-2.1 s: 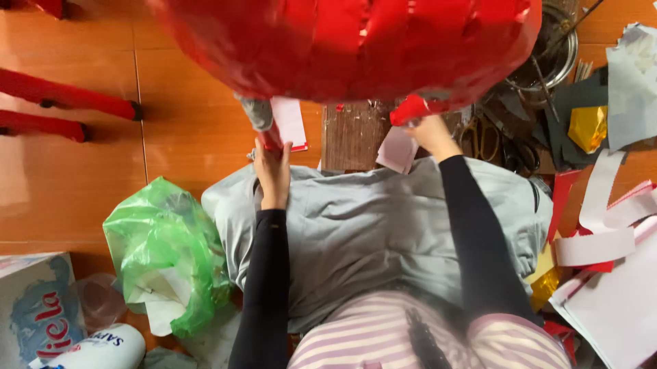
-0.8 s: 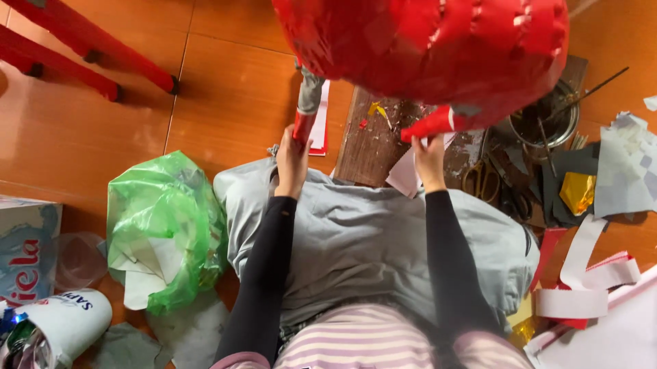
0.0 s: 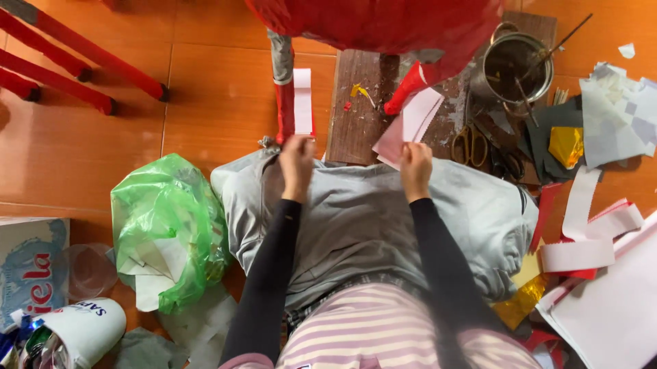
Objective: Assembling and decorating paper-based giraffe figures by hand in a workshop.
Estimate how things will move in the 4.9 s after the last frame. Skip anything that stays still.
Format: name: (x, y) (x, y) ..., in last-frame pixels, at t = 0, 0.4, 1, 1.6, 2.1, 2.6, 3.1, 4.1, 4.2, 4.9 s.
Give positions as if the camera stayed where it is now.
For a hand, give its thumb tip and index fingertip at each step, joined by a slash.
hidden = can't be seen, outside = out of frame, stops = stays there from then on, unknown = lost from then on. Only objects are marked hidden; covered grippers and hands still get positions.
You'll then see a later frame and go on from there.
red paper giraffe figure: (375, 23) (375, 23) (375, 23) (375, 23) (375, 23) (375, 23) (375, 23) (375, 23) (375, 23) outside
red paper strip with white back: (411, 125) (374, 129) (352, 123) (357, 124) (358, 128) (357, 128) (358, 124) (352, 148) (357, 120) (306, 54)
glue brush: (525, 99) (525, 99) (525, 99) (499, 150) (373, 121) (369, 114) (380, 186) (544, 87) stops
left hand: (311, 139)/(309, 136) (351, 153)/(357, 149) (344, 145)/(348, 139) (349, 149)/(355, 145) (351, 159)/(355, 147) (350, 158)/(356, 153) (350, 147)/(357, 148) (339, 141)/(355, 143) (330, 137)/(347, 140) (290, 78)/(258, 48)
right hand: (404, 145)/(404, 143) (364, 182)/(365, 172) (537, 106)/(544, 91) (511, 139)/(496, 134) (391, 150)/(384, 134) (382, 144)/(376, 127) (401, 218)/(397, 204) (370, 170)/(357, 161) (346, 137)/(332, 119) (316, 52)/(312, 46)

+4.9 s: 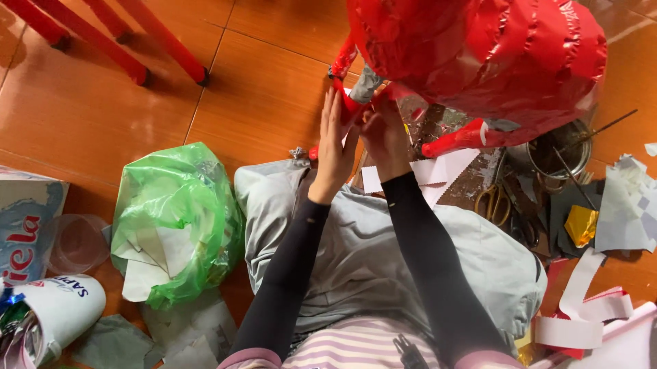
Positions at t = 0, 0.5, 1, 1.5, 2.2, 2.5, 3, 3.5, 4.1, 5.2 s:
red paper giraffe figure: (477, 64) (489, 69) (513, 81) (546, 104) (532, 110) (527, 100) (533, 103) (530, 101) (533, 100) (519, 94)
red paper strip with white back: (375, 103) (366, 113) (349, 77) (368, 115) (384, 105) (373, 101) (376, 98) (375, 99) (375, 95) (367, 99)
left hand: (357, 124)/(338, 91) (372, 123)/(354, 100) (377, 129)/(365, 103) (361, 151)/(356, 149) (395, 115)/(377, 86) (390, 103)/(376, 88) (386, 102)/(365, 67) (391, 105)/(378, 91) (388, 109)/(378, 98) (368, 87)/(373, 71)
right hand: (382, 101)/(380, 95) (379, 101)/(373, 93) (366, 118)/(367, 112) (367, 124)/(400, 95) (402, 119)/(403, 113) (407, 138)/(407, 137) (373, 117)/(405, 93) (383, 94)/(390, 110) (392, 99)/(386, 91) (331, 127)/(365, 84)

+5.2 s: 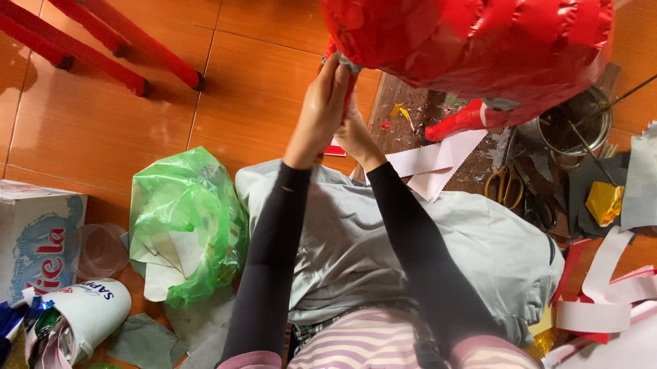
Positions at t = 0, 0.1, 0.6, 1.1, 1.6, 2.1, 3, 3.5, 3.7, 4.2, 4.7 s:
red paper giraffe figure: (470, 49) (467, 47) (476, 48) (480, 50) (468, 46) (457, 50) hidden hidden hidden outside outside
left hand: (342, 68)/(348, 52) (339, 66)/(337, 47) (348, 91)/(317, 42) (381, 70)/(372, 65) (354, 91)/(300, 53) (292, 128)/(282, 121) (309, 112)/(302, 116) (314, 110)/(306, 108) (314, 112)/(306, 110) (310, 104)/(303, 106) (322, 118)/(310, 118)
right hand: (317, 114)/(348, 68) (315, 115)/(335, 71) (320, 110)/(325, 90) (317, 106)/(327, 88) (318, 114)/(335, 81) (322, 95)/(338, 86) unknown

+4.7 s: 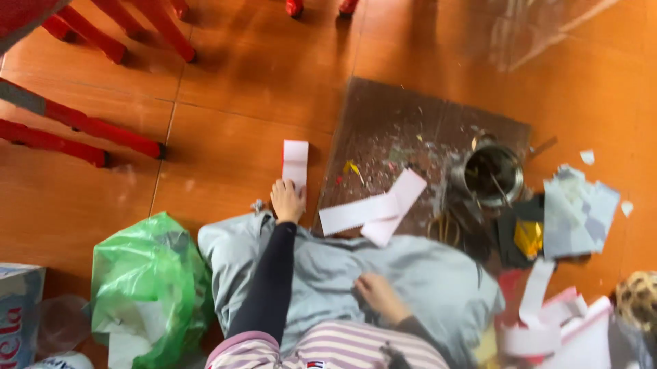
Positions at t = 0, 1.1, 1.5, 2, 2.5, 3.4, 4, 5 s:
gray-papered bamboo giraffe frame: (639, 302) (639, 302) outside hidden hidden (409, 154) (397, 153) (388, 161)
left hand: (302, 183)/(291, 184) (368, 306)/(366, 301) (371, 307)/(369, 304) (377, 302)/(375, 299) (416, 243)/(406, 213) (312, 214)/(298, 199) (314, 207)/(301, 198) (309, 211)/(298, 202)
right hand: (357, 277)/(359, 278) (655, 346)/outside outside unknown

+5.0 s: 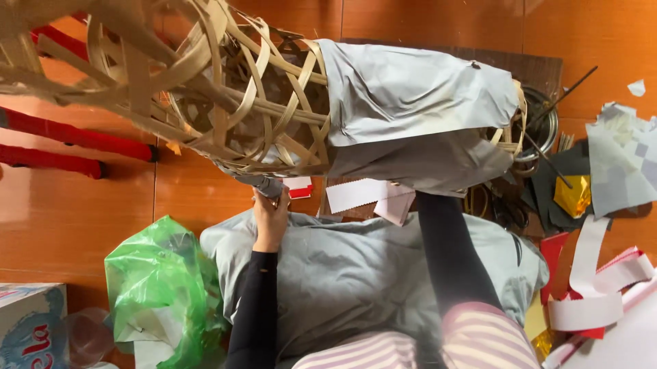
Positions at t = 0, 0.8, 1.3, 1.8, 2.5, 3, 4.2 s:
gray-papered bamboo giraffe frame: (385, 113) (405, 89) (333, 123) (269, 163) (233, 168) (235, 149) (309, 176)
left hand: (286, 188)/(274, 180) (296, 189)/(279, 177) (198, 236)/(168, 221) (188, 230)/(172, 225) (161, 224)/(144, 226) (157, 209)/(141, 206) (311, 211)/(297, 197)
right hand: (415, 136)/(415, 134) (401, 192)/(413, 170) (363, 270)/(363, 245) (344, 258)/(340, 254) (314, 237)/(310, 237) (300, 228)/(296, 227) (349, 266)/(341, 261)

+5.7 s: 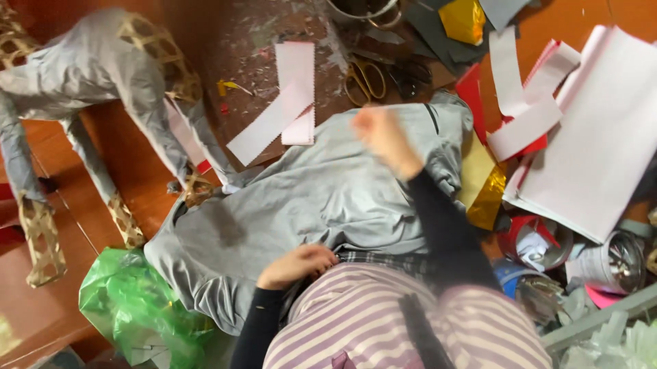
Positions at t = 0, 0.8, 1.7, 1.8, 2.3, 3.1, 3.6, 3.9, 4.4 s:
gray-papered bamboo giraffe frame: (87, 67) (87, 67) (87, 67) (87, 67) (87, 67) (127, 74) (121, 75) stops
black paper sheet: (441, 29) (443, 17) (256, 179) (253, 184) (229, 185) (206, 164) (210, 150) (206, 145) (202, 144)
gold foil piece: (463, 21) (476, 7) (460, 18) stops
left hand: (321, 246)/(329, 251) (324, 243)/(324, 246) (229, 194)/(238, 181) (220, 195)/(227, 182) (206, 193)/(211, 181) (194, 175)/(205, 164) (187, 174)/(198, 165) (185, 175)/(193, 166) (179, 175)/(190, 165)
right hand: (356, 124)/(355, 123) (476, 34)/(477, 39) (277, 163)/(274, 141) (275, 165)/(270, 156) (238, 158)/(222, 142) (194, 177)/(171, 128) (186, 175)/(161, 128) (188, 176)/(162, 132) (181, 180)/(156, 139)

